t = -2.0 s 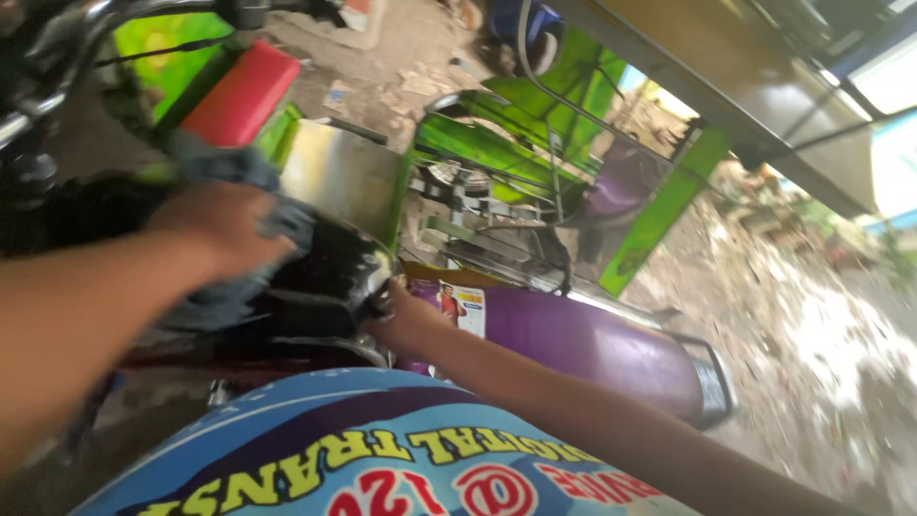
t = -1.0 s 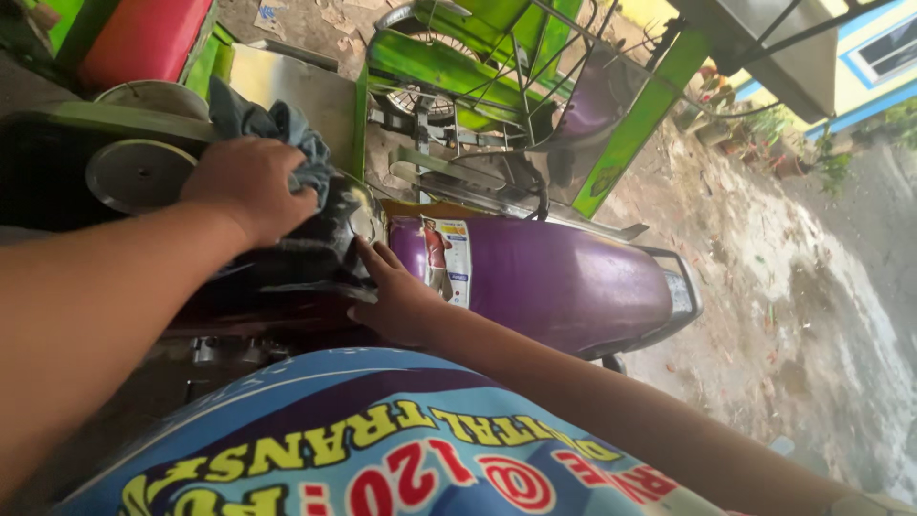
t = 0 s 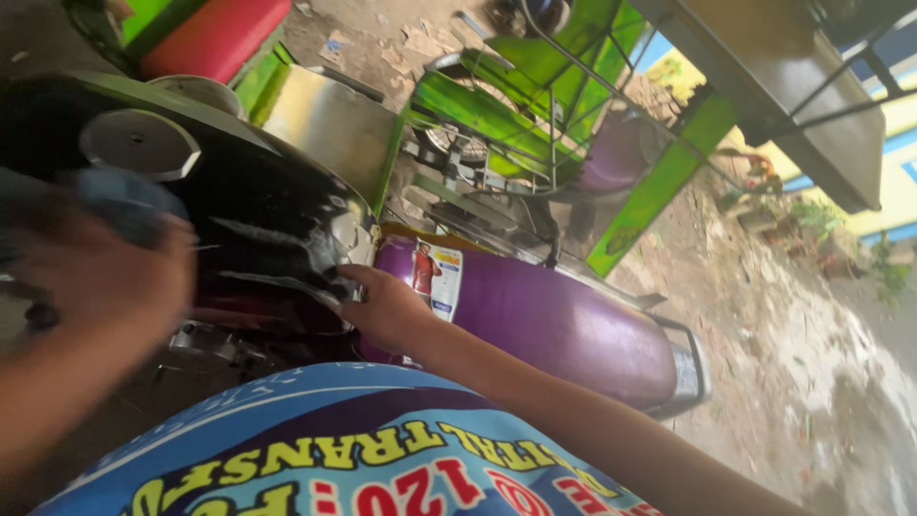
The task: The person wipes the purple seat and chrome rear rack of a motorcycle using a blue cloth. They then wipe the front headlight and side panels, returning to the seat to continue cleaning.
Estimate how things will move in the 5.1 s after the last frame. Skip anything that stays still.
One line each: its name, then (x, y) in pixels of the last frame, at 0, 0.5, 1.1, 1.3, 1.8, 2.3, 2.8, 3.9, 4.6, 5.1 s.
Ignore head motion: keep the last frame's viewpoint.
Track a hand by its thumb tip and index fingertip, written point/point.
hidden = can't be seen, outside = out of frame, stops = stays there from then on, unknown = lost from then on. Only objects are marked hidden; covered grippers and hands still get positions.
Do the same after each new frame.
blue-grey cloth: (126, 212) (187, 83) (291, 140) (181, 84) (306, 179) (201, 119) (229, 94) (168, 169) (309, 251) (378, 258)
left hand: (174, 222)/(75, 204) (220, 163)/(206, 124) (306, 156)/(297, 127) (262, 104)/(240, 91) (346, 173)/(345, 173) (244, 101)/(197, 74) (281, 151)/(261, 125) (221, 253)/(194, 220) (284, 232)/(312, 242) (333, 202)/(304, 162)
right hand: (344, 314)/(346, 269) (340, 285)/(342, 253) (304, 272)/(309, 228) (295, 269)/(310, 215) (289, 280)/(322, 216) (293, 277)/(315, 233) (307, 294)/(318, 248) (331, 321)/(336, 284) (350, 260)/(345, 250) (380, 293)/(409, 257)

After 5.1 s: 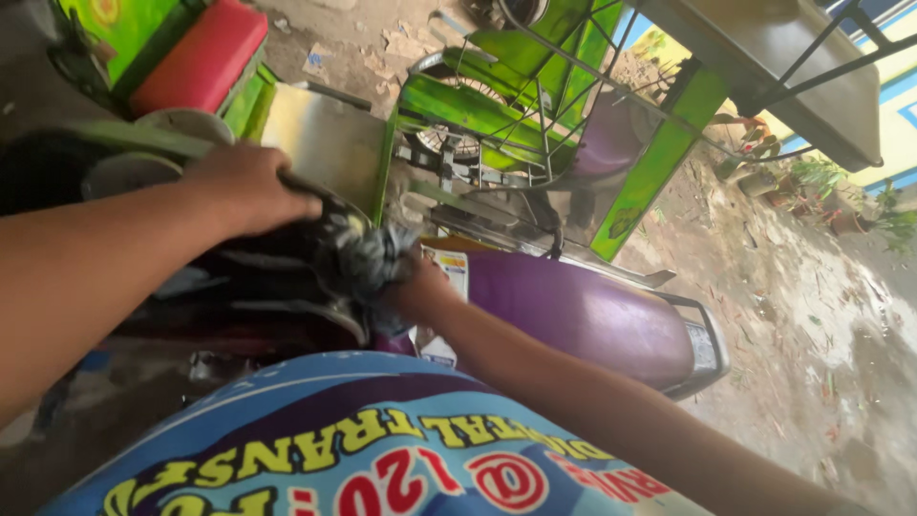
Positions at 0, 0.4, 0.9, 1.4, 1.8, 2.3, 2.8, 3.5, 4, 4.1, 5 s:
blue-grey cloth: (370, 265) (254, 209) (319, 191) (250, 266) (368, 312) (265, 205) (282, 233) (250, 229) (269, 199) (245, 182) (209, 220)
left hand: (312, 219)/(276, 184) (263, 291)/(280, 184) (244, 297)/(242, 179) (220, 281)/(245, 173) (225, 294)/(245, 172) (235, 293)/(233, 232) (291, 171)/(268, 173) (212, 146)/(178, 126) (245, 192)/(233, 175) (192, 160)/(181, 159) (260, 264)/(254, 231)
right hand: (378, 300)/(401, 258) (264, 254)/(304, 234) (307, 181)/(343, 175) (292, 313)/(301, 272) (387, 339)/(399, 298) (277, 235)/(298, 191) (250, 282)/(242, 233) (297, 300)/(321, 228) (324, 234)/(314, 210) (287, 249)/(268, 224) (288, 227)/(304, 225)

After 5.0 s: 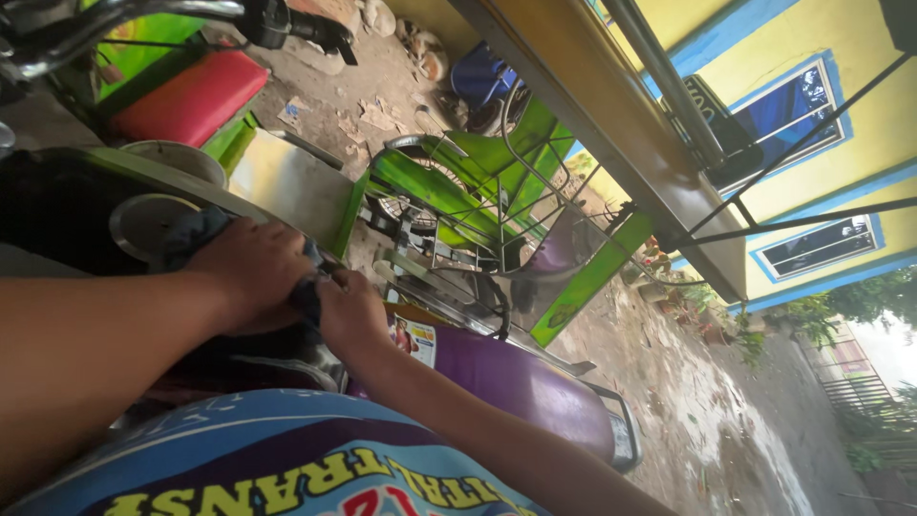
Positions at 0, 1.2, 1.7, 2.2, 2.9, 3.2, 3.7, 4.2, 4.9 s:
blue-grey cloth: (258, 261) (322, 305) (307, 316) (281, 301) (275, 310) (296, 305) (292, 318) (335, 311) (351, 296)
left hand: (298, 310)/(298, 278) (329, 255)/(343, 263) (312, 253)/(274, 246) (282, 238)/(267, 242) (280, 243)/(271, 240) (279, 246)/(269, 250) (281, 247)/(265, 253) (290, 274)/(271, 240) (342, 322)/(376, 254)
right hand: (326, 280)/(333, 277) (326, 279)/(354, 236) (329, 277)/(346, 260) (300, 310)/(315, 278) (325, 292)/(324, 238) (337, 307)/(367, 277) (293, 377)/(310, 305) (364, 291)/(387, 292) (345, 304)/(360, 291)

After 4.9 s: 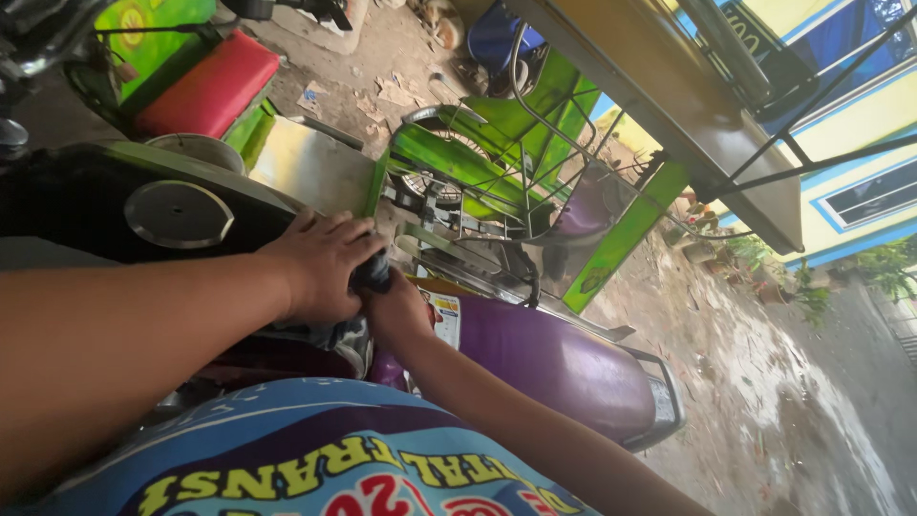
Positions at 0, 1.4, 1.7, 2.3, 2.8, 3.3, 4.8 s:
blue-grey cloth: (361, 280) (397, 334) (481, 339) (510, 377) (526, 306) (579, 334) (591, 330)
left hand: (353, 305)/(381, 235) (416, 331)/(403, 299) (502, 321)/(474, 311) (522, 344)/(481, 351) (537, 291)/(500, 265) (602, 367)/(578, 330) (578, 317)/(548, 326)
right hand: (356, 288)/(371, 275) (502, 379)/(500, 363) (541, 348)/(519, 355) (539, 391)/(549, 364) (556, 378)/(556, 355) (605, 392)/(600, 380) (600, 373)/(618, 329)

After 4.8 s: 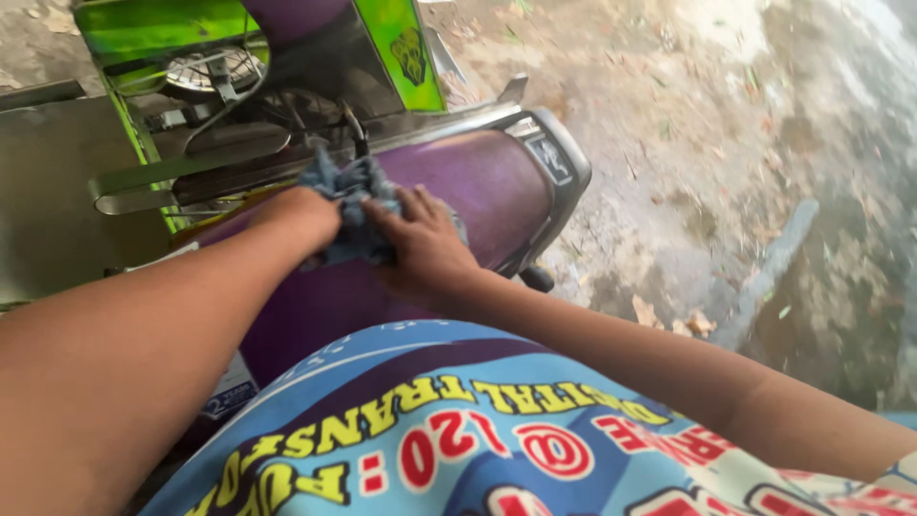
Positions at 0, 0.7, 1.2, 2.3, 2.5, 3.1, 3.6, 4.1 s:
blue-grey cloth: (355, 208) (387, 197) (285, 276) (208, 326) (273, 282) (387, 177) (365, 243) (447, 207)
left hand: (344, 197)/(324, 231) (388, 225)/(366, 230) (283, 263)/(241, 270) (233, 324)/(170, 346) (299, 245)/(240, 271) (407, 229)/(360, 204) (321, 201)/(269, 206) (419, 257)/(366, 203)
right hand: (380, 266)/(362, 195) (445, 209)/(443, 167) (355, 299)/(341, 272) (407, 248)/(406, 234) (394, 243)/(395, 228) (418, 221)/(428, 157) (414, 285)/(404, 265) (491, 196)/(512, 174)

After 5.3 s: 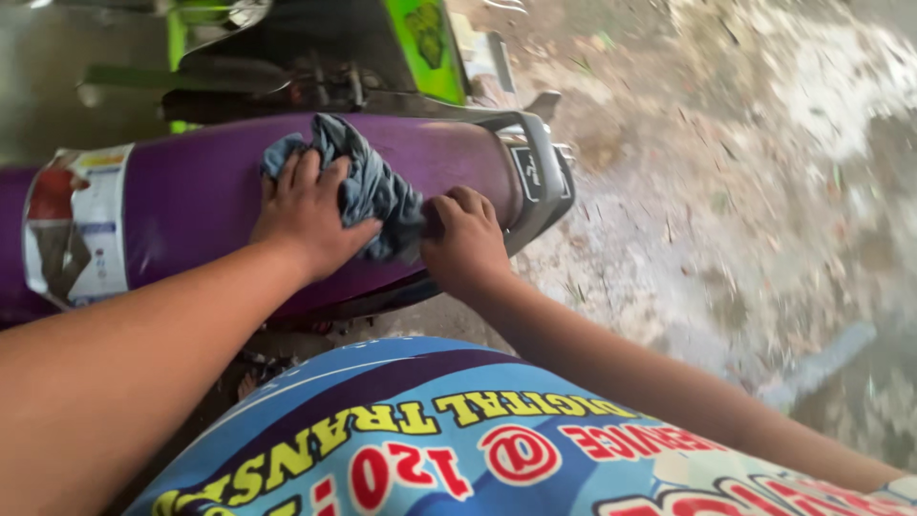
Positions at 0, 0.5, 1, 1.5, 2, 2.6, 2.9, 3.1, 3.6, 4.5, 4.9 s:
blue-grey cloth: (355, 186) (227, 256) (211, 184) (183, 194) (171, 175) (163, 149) (129, 169) (190, 177) (225, 270) (334, 177) (382, 188)
left hand: (375, 228)/(339, 154) (245, 303)/(192, 229) (225, 202)/(172, 169) (172, 224)/(156, 194) (162, 162)/(146, 169) (157, 164)/(123, 133) (142, 177)/(100, 148) (206, 194)/(168, 147) (245, 337)/(219, 251) (352, 236)/(364, 179) (372, 216)/(392, 163)
right hand: (428, 235)/(434, 196) (418, 245)/(420, 210) (343, 257)/(342, 214) (325, 253)/(331, 202) (303, 251)/(332, 202) (298, 264)/(325, 200) (317, 274)/(325, 206) (332, 267)/(331, 212) (314, 238)/(334, 213) (365, 231)/(377, 201) (388, 242)/(420, 202)

